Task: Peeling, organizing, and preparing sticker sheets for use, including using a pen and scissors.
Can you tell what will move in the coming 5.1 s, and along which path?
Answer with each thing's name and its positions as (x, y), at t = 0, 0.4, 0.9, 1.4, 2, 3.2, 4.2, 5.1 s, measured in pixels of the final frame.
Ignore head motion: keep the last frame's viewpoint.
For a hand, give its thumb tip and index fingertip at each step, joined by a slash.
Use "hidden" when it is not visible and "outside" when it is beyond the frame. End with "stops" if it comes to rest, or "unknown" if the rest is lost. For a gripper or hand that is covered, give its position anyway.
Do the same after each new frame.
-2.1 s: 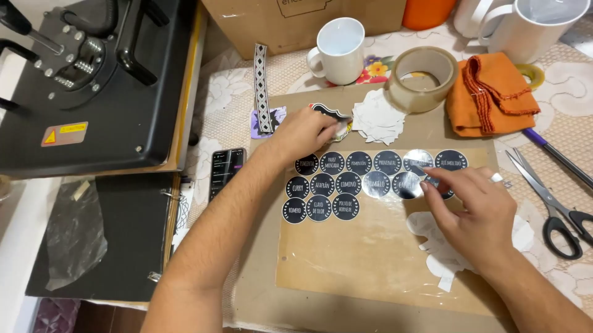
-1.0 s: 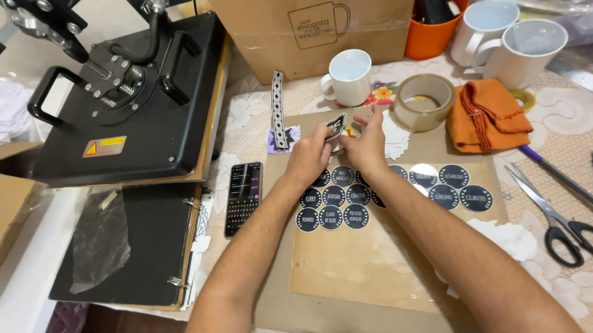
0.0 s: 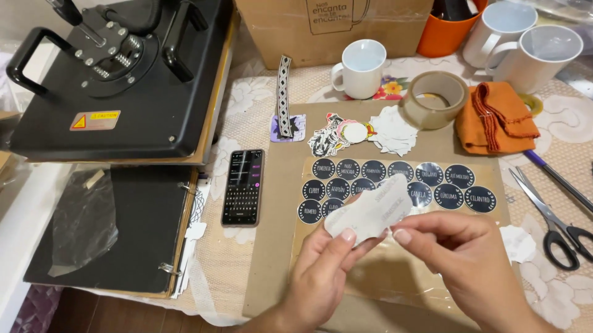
black Yerba label sticker: (369, 213) (380, 222) (381, 243) (367, 236) (533, 270) (259, 126) (259, 115) (259, 115)
left hand: (349, 233)/(360, 198) (363, 252)/(378, 212) (367, 276)/(382, 224) (375, 244)/(368, 228) (398, 276)/(407, 271) (249, 132)/(242, 113) (331, 83)/(328, 66) (339, 77)/(341, 69)
right hand: (398, 237)/(394, 229) (390, 241)/(388, 236) (386, 247)/(402, 237) (393, 244)/(391, 240) (580, 306)/(571, 297) (297, 140)/(304, 133) (388, 85)/(381, 90) (391, 69)/(385, 75)

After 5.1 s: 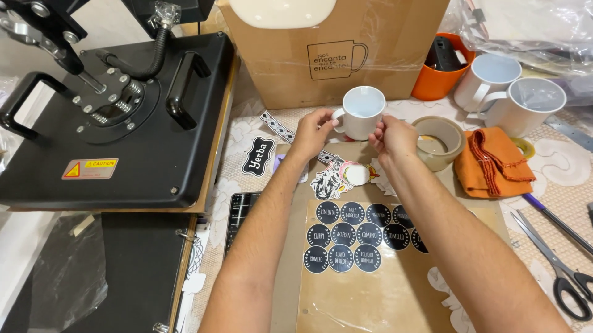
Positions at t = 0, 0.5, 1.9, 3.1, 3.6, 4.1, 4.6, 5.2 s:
black-handled scissors: (558, 267) (558, 267) (558, 267) (558, 267) (558, 267) (578, 281) (568, 275) outside
small piece of clear tape: hidden hidden hidden (417, 180) (464, 267) (470, 287) (495, 317) outside
left hand: (339, 123)/(340, 114) (336, 119)/(340, 116) (327, 119)/(334, 118) (333, 135)/(324, 144) (462, 277)/(455, 266) (463, 287)/(459, 282) (487, 319)/(481, 314) outside
right hand: (387, 114)/(382, 120) (390, 115)/(391, 109) (376, 114)/(376, 115) (418, 186)/(417, 186) (472, 274)/(466, 261) (573, 320)/(583, 293) (573, 303)/(571, 267) outside

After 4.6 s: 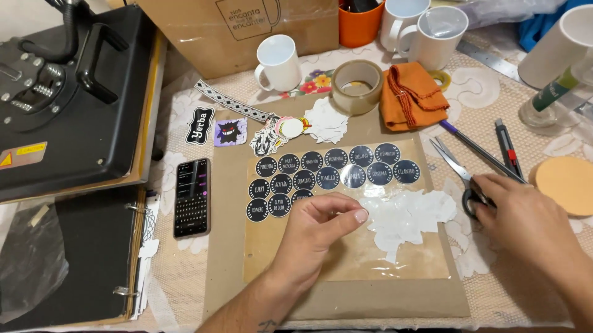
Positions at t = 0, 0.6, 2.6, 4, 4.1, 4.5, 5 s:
purple Gengar sticker: (230, 132) (230, 132) (230, 132) (261, 185) (273, 192) (286, 204) (290, 210)
black-handled scissors: (469, 182) (405, 262) hidden (395, 152) stops
small piece of clear tape: (372, 213) (368, 226) (263, 251) (263, 239) hidden hidden hidden
left hand: (365, 215)/(363, 213) (349, 229)/(360, 219) (272, 248)/(227, 251) (268, 241)/(257, 235) (267, 231)/(234, 205) (273, 217)/(228, 180) (284, 218)/(226, 180)
right hand: (474, 205)/(475, 176) (401, 305)/(395, 291) (378, 168)/(353, 152) (274, 180)/(263, 192) (286, 190)/(272, 203) (302, 204)/(285, 216) (306, 223)/(297, 232)

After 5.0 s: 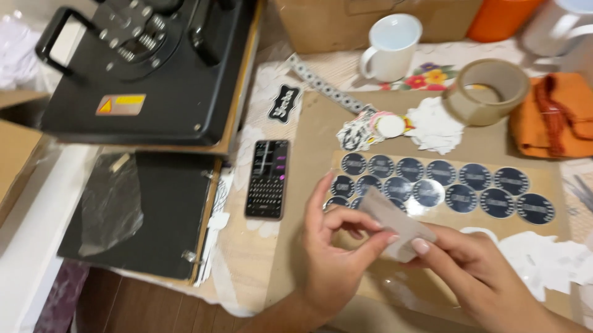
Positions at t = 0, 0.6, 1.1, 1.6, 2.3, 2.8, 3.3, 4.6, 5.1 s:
purple Gengar sticker: (397, 225) (364, 221) (366, 216) (366, 212) (311, 101) (301, 100) (285, 99) (296, 103) (296, 103)
small piece of clear tape: hidden hidden hidden hidden (341, 195) (335, 193) (332, 192) (471, 251) (487, 262)
left hand: (393, 234)/(329, 175) (362, 229)/(325, 179) (364, 228)/(333, 186) (364, 225)/(329, 189) (344, 213)/(333, 198) (335, 207)/(331, 195) (331, 209)/(330, 195) (463, 275)/(451, 236) (481, 258)/(474, 252)
right hand: (416, 245)/(397, 250) (398, 253)/(394, 240) (392, 240)/(389, 226) (389, 229)/(380, 220) (323, 105)/(323, 83) (316, 96)/(312, 77) (319, 100)/(305, 87) (484, 269)/(476, 261) (504, 275)/(495, 265)

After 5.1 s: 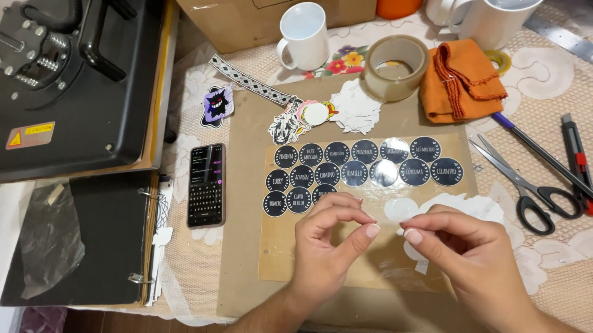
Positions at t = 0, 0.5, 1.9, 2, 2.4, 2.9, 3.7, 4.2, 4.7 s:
black-handled scissors: (523, 186) (523, 186) (443, 287) (443, 285) (443, 277) (425, 265) (539, 181) hidden hidden
small piece of clear tape: (389, 228) (403, 232) (426, 256) (425, 254) (396, 238) (387, 228) (276, 208) (266, 218) (269, 214)
left hand: (376, 227)/(370, 222) (393, 228)/(387, 227) (413, 255)/(421, 250) (413, 253)/(419, 248) (390, 239)/(385, 233) (387, 225)/(361, 163) (278, 209)/(246, 213) (274, 220)/(239, 226) (274, 213)/(250, 219)
right hand: (409, 238)/(403, 229) (418, 245)/(409, 226) (445, 320)/(416, 304) (445, 320)/(416, 300) (408, 297)/(432, 277) (449, 275)/(449, 249) (557, 210)/(542, 164) (321, 137)/(319, 114) (331, 134)/(329, 108)

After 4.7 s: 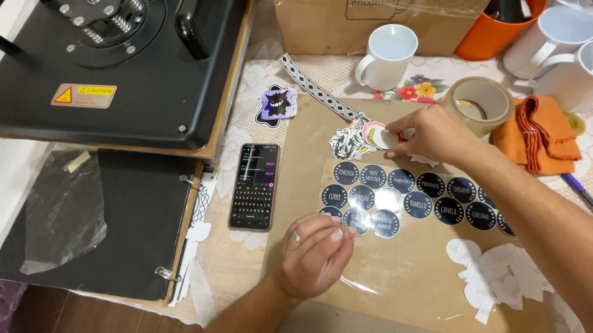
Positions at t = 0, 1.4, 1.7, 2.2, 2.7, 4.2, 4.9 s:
small round white sticker: (385, 139) (428, 150) (471, 203) hidden hidden hidden hidden
yellow cartoon sticker: (390, 134) (390, 134) (390, 134) (390, 134) (385, 134) (401, 226) (440, 300)
small piece of clear tape: (354, 231) (354, 225) (353, 227) (356, 223) (350, 215) (399, 229) (391, 255)
left hand: (352, 230)/(340, 235) (351, 224)/(337, 225) (352, 230)/(335, 225) (351, 225)/(337, 219) (346, 219)/(329, 210) (390, 227)/(383, 177) (384, 242)/(357, 170)
right hand: (390, 156)/(390, 129) (449, 165)/(447, 148) (479, 198)/(477, 177) (541, 244)/(547, 243) (392, 147)/(386, 125) (429, 241)/(412, 237) outside/(465, 330)

